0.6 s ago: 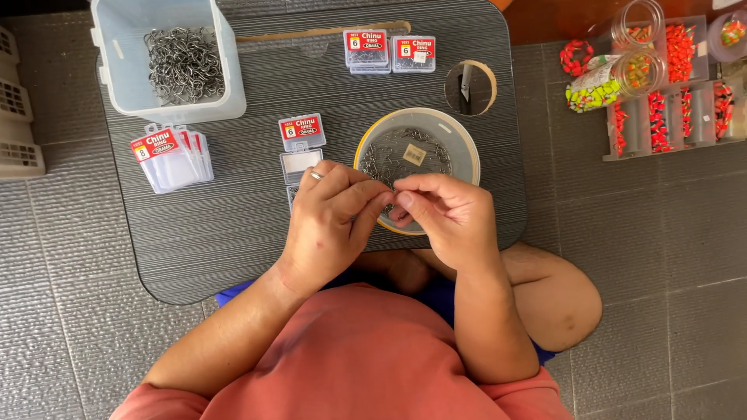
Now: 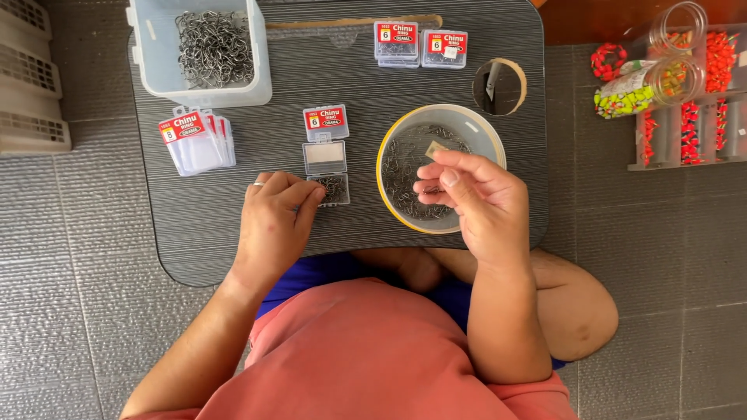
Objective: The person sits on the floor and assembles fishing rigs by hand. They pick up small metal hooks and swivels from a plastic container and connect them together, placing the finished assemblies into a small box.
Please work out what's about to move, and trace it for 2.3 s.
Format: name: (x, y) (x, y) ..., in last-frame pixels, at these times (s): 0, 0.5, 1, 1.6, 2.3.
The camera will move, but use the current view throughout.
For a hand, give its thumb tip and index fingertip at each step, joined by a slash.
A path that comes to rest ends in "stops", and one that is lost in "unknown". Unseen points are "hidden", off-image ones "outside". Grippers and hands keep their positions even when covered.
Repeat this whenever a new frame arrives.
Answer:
small bunch of metal fishing hooks: (434, 192) (426, 196) (423, 202) (420, 210) hidden
small metal fishing hook: hidden hidden hidden (417, 211) (311, 193)
left hand: (319, 188)/(318, 191) (424, 200)/(423, 187) (428, 194)/(428, 198) (418, 215)/(412, 211) (311, 180)/(304, 181)
right hand: (446, 175)/(438, 155) (438, 190)/(439, 157) (432, 194)/(434, 155) (429, 198)/(426, 162) (355, 257)/(343, 248)

